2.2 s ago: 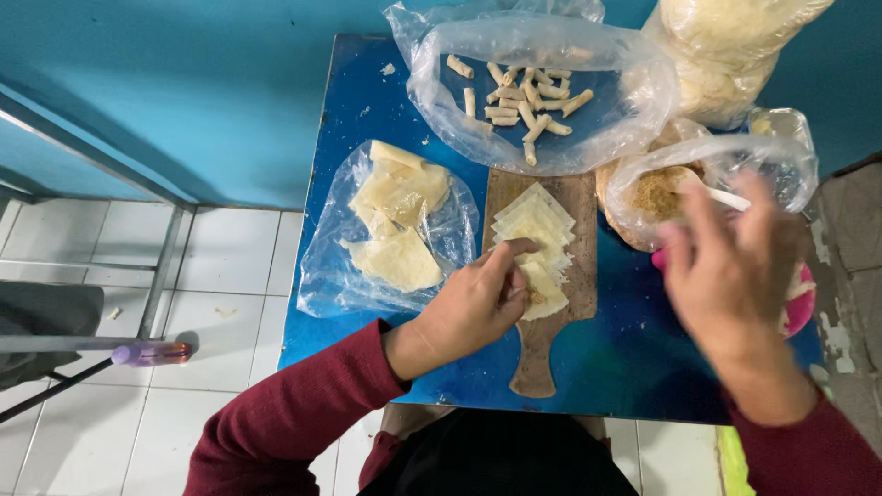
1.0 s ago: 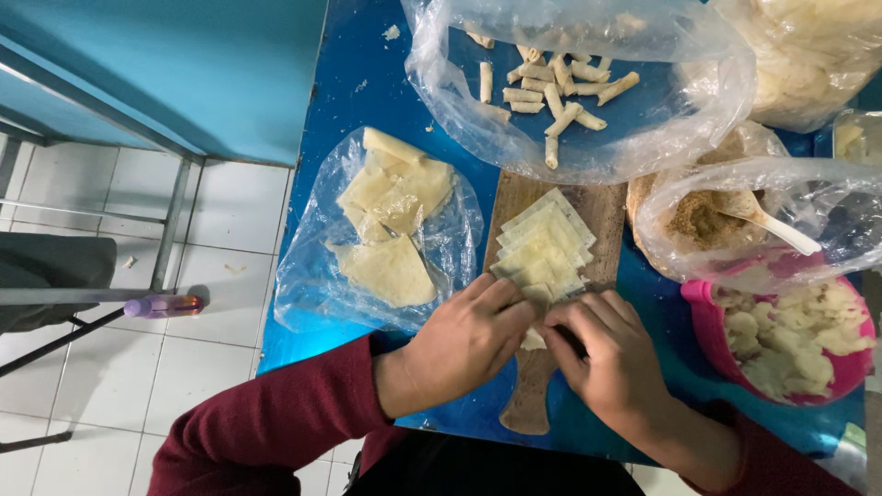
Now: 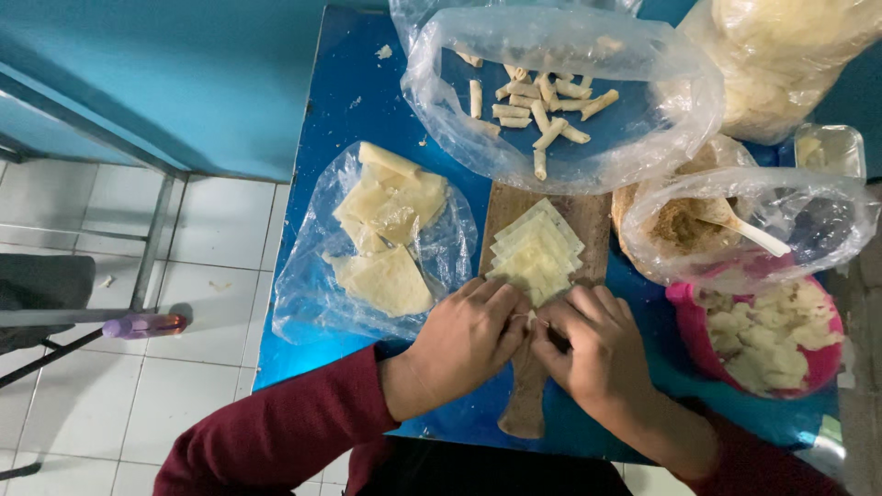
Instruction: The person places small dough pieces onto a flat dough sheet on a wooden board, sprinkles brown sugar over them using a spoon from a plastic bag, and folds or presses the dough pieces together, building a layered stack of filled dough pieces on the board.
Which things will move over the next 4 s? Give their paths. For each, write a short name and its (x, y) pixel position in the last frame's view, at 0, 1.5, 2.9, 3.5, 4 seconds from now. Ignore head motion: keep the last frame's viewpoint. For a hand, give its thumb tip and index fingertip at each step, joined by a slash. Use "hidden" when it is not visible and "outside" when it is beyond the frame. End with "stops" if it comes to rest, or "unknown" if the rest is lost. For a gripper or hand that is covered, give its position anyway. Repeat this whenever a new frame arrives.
thin square dough wrapper: (532, 320) (532, 317) (529, 297) (531, 276) (542, 264)
left hand: (523, 323)/(519, 311) (512, 313)/(521, 307) (516, 301)/(520, 290) (519, 301)/(512, 277) (526, 293)/(515, 261)
right hand: (537, 331)/(546, 324) (543, 320)/(544, 311) (544, 311)/(538, 293) (544, 287)/(537, 262) (561, 275)/(554, 259)

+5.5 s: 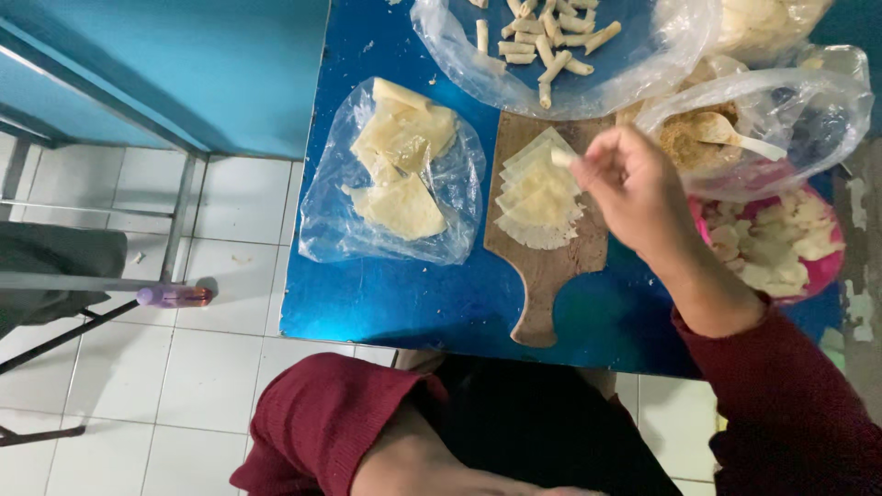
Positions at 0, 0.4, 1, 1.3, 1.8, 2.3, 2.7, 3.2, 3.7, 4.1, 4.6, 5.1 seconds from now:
white plastic spoon: (737, 141) (743, 137) (708, 128) (730, 137) (678, 189) (578, 218) (575, 220) (574, 215) (738, 167) (695, 161) stops
right hand: (570, 166)/(589, 149) (696, 129)/(707, 114) (730, 131)/(720, 119) (761, 137)/(748, 127) (729, 200)/(711, 187) (620, 231)/(610, 217) (619, 238)/(607, 221) (622, 238)/(611, 221) (786, 182)/(774, 176) (618, 216)/(622, 196) (567, 252)/(576, 239) (570, 242)/(576, 224)

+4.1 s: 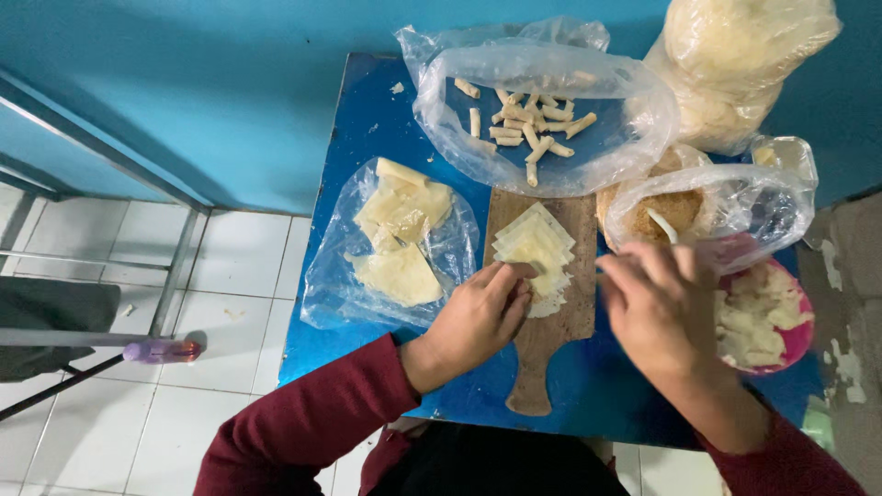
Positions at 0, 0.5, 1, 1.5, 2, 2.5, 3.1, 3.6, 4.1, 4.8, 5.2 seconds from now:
thin square dough wrapper: (544, 291) (539, 294) (535, 299) (531, 305) (532, 292) (528, 285) (531, 286) (529, 286) (529, 280) (528, 260) (538, 252)
left hand: (528, 296)/(527, 278) (528, 302)/(542, 262) (525, 306)/(538, 273) (520, 316)/(529, 296) (526, 300)/(522, 290) (520, 282)/(516, 268) (517, 290)/(521, 278) (521, 293)/(526, 275) (518, 288)/(523, 270) (518, 279)/(524, 252) (520, 277)/(524, 251)
right hand: (605, 280)/(608, 261) (559, 314)/(567, 301) (561, 304)/(566, 287) (544, 316)/(541, 300) (537, 298)/(543, 293) (539, 284)/(539, 278) (542, 291)/(543, 283) (541, 292)/(539, 279) (541, 284)/(540, 273) (546, 284)/(533, 258) (547, 260)/(548, 236)

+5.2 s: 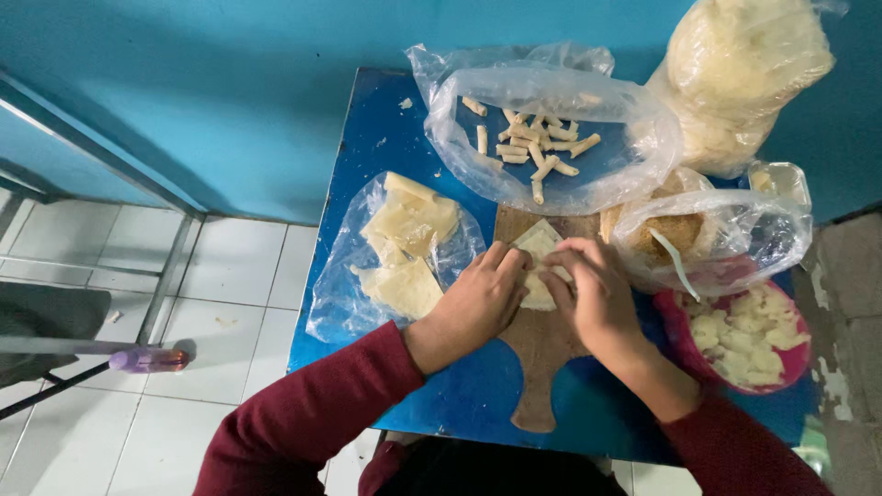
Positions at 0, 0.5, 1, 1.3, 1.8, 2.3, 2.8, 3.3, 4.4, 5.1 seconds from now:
white plastic spoon: (674, 256) (675, 253) (676, 250) (682, 236) (698, 236) (581, 273) (556, 288) (693, 249) stops
thin square dough wrapper: (540, 267) (606, 163) hidden hidden hidden hidden hidden hidden hidden hidden
left hand: (522, 292)/(526, 266) (523, 287)/(521, 262) (522, 288)/(519, 270) (518, 288)/(515, 272) (518, 290)/(512, 274) (509, 275)/(501, 269) (508, 282)/(501, 275) (516, 282)/(509, 271) (523, 307)/(535, 293) (521, 313)/(525, 291)
right hand: (548, 275)/(550, 252) (650, 199)/(657, 164) (667, 275)/(682, 247) (700, 244)/(704, 230) (738, 237)/(728, 234) (623, 276)/(612, 269) (591, 324)/(579, 300) (693, 260)/(710, 241) (555, 303)/(560, 279) (547, 301)/(546, 292)

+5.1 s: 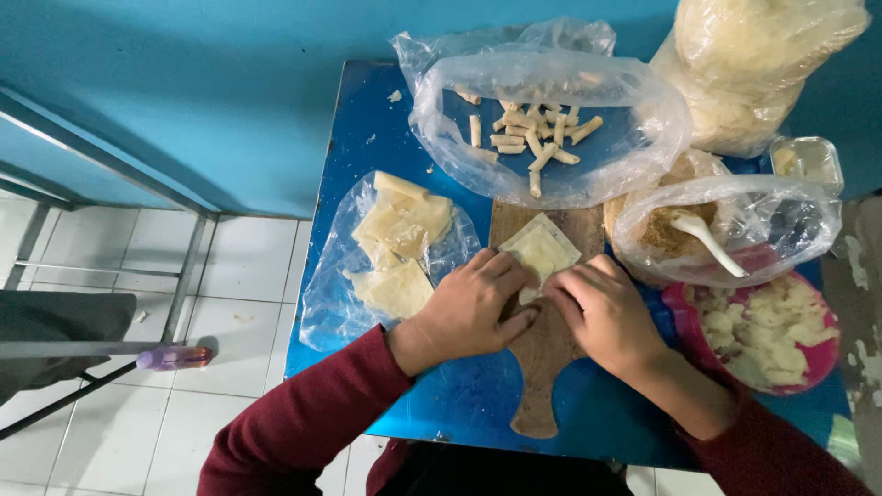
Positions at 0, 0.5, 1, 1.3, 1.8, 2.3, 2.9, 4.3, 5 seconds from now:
thin square dough wrapper: (533, 289) (536, 278) (535, 277) (533, 282) (536, 279) (535, 280) (535, 264) (529, 240) (561, 232)
left hand: (524, 310)/(528, 287) (522, 277)/(523, 273) (521, 274)/(524, 270) (522, 274)/(525, 270) (520, 276)/(523, 264) (522, 283)/(525, 267) (516, 276)/(527, 262) (515, 258)/(518, 233) (509, 242)/(508, 223)
right hand: (552, 295)/(551, 287) (546, 292)/(549, 269) (541, 285)/(547, 266) (541, 288)/(550, 271) (543, 279)/(552, 270) (543, 278)/(543, 272) (549, 269)/(545, 263) (552, 260)/(539, 239) (557, 232)/(562, 212)

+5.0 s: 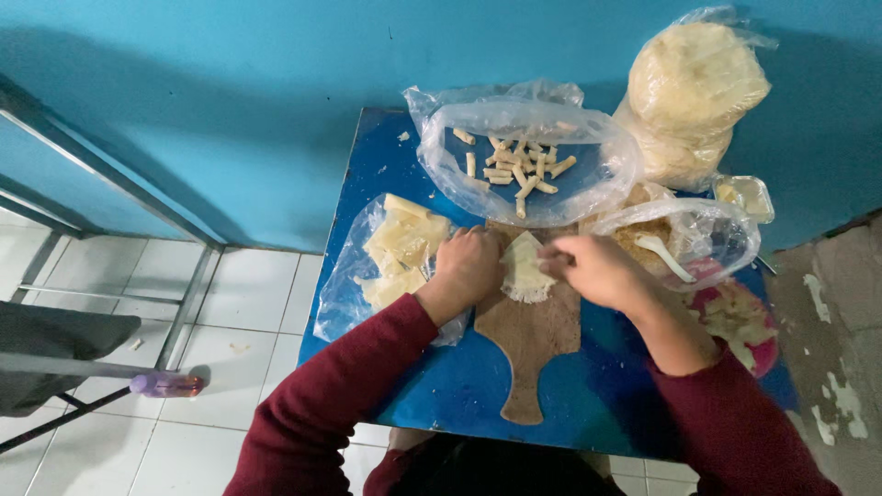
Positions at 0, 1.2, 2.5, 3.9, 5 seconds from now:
white plastic spoon: (664, 255) (661, 236) (550, 310) (668, 277) (673, 256)
thin square dough wrapper: (525, 274) (561, 283) (532, 313) (532, 313) (541, 313)
left hand: (500, 267)/(499, 250) (541, 270)/(544, 240) (502, 317)/(494, 307) (508, 319)/(497, 311) (525, 318)/(526, 307)
right hand: (543, 256)/(547, 240) (675, 238)/(676, 237) (594, 340)/(583, 322) (715, 283)/(713, 280) (642, 276)/(656, 261)

